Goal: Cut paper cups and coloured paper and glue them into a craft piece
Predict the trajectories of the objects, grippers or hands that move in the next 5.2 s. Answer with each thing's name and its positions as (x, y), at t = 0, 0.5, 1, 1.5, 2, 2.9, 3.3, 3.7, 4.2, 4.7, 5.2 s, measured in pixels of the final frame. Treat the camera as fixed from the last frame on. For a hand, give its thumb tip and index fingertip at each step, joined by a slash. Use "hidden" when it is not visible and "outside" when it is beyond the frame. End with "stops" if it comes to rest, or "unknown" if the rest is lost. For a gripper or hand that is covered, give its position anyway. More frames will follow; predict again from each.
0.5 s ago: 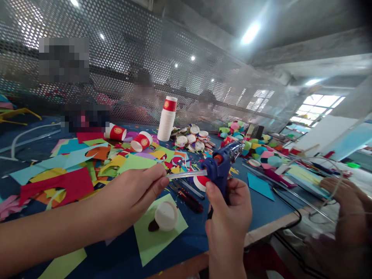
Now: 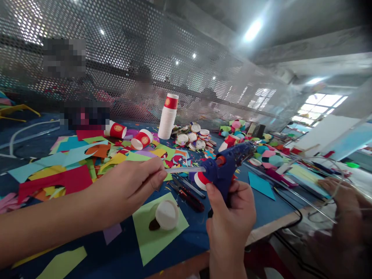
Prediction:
blue hot glue gun: (226, 166) (235, 176) (237, 185) (240, 191) (240, 185) (234, 187) (231, 186) (238, 197) (238, 202) (232, 194) (245, 191)
long translucent glue stick: (173, 170) (177, 180) (176, 185) (178, 190) (180, 187) (178, 188) (181, 192) (175, 189) (172, 188) (170, 187) (168, 186)
left hand: (164, 171)/(153, 185) (169, 182)/(166, 189) (167, 186)/(161, 200) (170, 191)/(163, 204) (174, 190)/(168, 199) (170, 190)/(169, 198) (169, 191)/(174, 195) (163, 186)/(170, 196) (166, 188)/(167, 197) (169, 189)/(169, 199) (170, 188)/(159, 197)
right hand: (208, 181)/(226, 194) (203, 189)/(220, 217) (198, 199)/(213, 232) (199, 198)/(215, 236) (197, 196)/(221, 202) (194, 195)/(230, 185) (221, 205)/(226, 182) (207, 213)/(202, 203) (205, 214)/(207, 200) (204, 210)/(204, 208) (228, 207)/(205, 204)

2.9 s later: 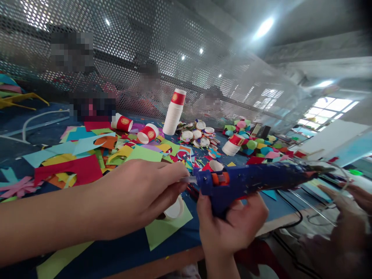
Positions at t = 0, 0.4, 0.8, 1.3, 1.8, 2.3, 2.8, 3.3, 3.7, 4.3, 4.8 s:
blue hot glue gun: (244, 182) (240, 181) (247, 192) (246, 197) (241, 189) (256, 186) (252, 187) (273, 186) (283, 194) (283, 205) (273, 212)
long translucent glue stick: (188, 180) (191, 184) (185, 181) (183, 180) (181, 179) (179, 178) (183, 180) (178, 170) (173, 183) (172, 184) (174, 186)
left hand: (181, 181)/(178, 189) (181, 182)/(183, 186) (174, 177)/(180, 187) (177, 179)/(177, 188) (180, 180)/(179, 190) (181, 180)/(169, 188) (174, 176)/(161, 189) (170, 171)/(160, 178) (167, 181)/(168, 179) (168, 182)/(169, 181) (170, 186)/(171, 183)
right hand: (202, 188)/(240, 179) (231, 198)/(235, 178) (216, 204)/(210, 196) (213, 206)/(214, 194) (214, 202)/(212, 200) (240, 199)/(213, 197) (228, 196)/(214, 191) (273, 198)/(227, 198) (279, 206)/(231, 200) (277, 218)/(226, 209) (261, 229)/(225, 221)

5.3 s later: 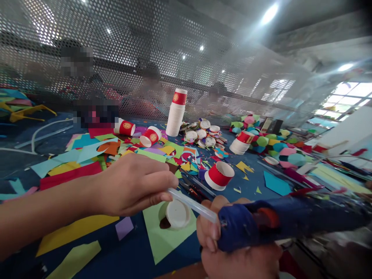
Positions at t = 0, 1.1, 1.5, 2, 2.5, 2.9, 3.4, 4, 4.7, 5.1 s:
blue hot glue gun: (285, 218) (248, 192) (242, 188) (235, 181) (243, 188) (245, 194) (245, 194) (235, 190) (267, 208) (278, 213)
long translucent glue stick: (177, 195) (184, 190) (186, 187) (186, 189) (186, 190) (186, 195) (186, 195) (191, 170) (166, 132) (142, 114)
left hand: (171, 196)/(171, 191) (176, 191)/(175, 194) (178, 189)/(173, 194) (179, 190)/(170, 198) (178, 191)/(170, 198) (178, 195)/(174, 202) (178, 198)/(177, 199) (212, 186)/(198, 197) (175, 144)/(155, 170) unknown
right hand: (281, 248)/(230, 231) (257, 197)/(220, 202) (248, 193)/(219, 196) (235, 188)/(223, 199) (247, 199)/(224, 199) (251, 192)/(221, 203) (256, 197)/(222, 222) (246, 195)/(209, 218) (260, 225)/(213, 228) (265, 232)/(217, 230)

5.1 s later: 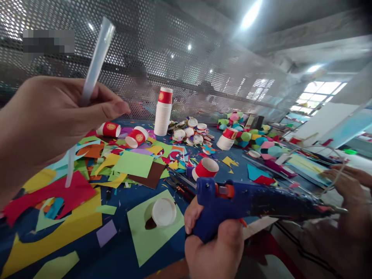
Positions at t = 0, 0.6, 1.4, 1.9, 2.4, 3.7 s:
blue hot glue gun: (247, 201) (246, 199) (241, 192) (236, 196) (227, 202) (231, 194)
long translucent glue stick: (116, 113) (94, 97) (107, 109) (124, 117) hidden (124, 113)
right hand: (234, 219)/(196, 224) (220, 208)/(205, 209) (217, 202)/(206, 206) (221, 210)/(195, 218) (229, 228)/(180, 228) (241, 200)/(203, 200)

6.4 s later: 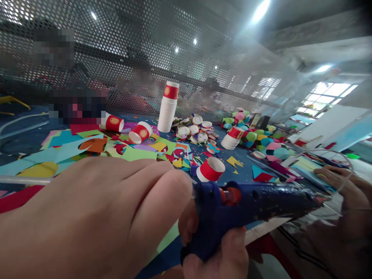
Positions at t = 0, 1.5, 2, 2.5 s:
blue hot glue gun: (244, 205) (238, 199) (239, 201) (224, 200)
right hand: (235, 228)/(192, 232) (223, 222)/(189, 227) (204, 221)/(187, 232) (195, 223)/(189, 220)

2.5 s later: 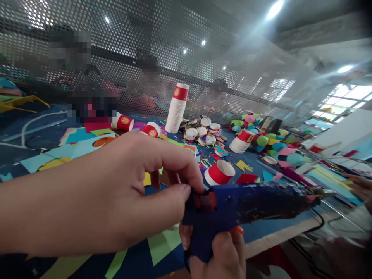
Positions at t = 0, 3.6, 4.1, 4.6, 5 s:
blue hot glue gun: (238, 205) hidden (212, 192) (220, 189) (217, 189)
long translucent glue stick: hidden hidden (124, 206) (176, 189) (172, 190)

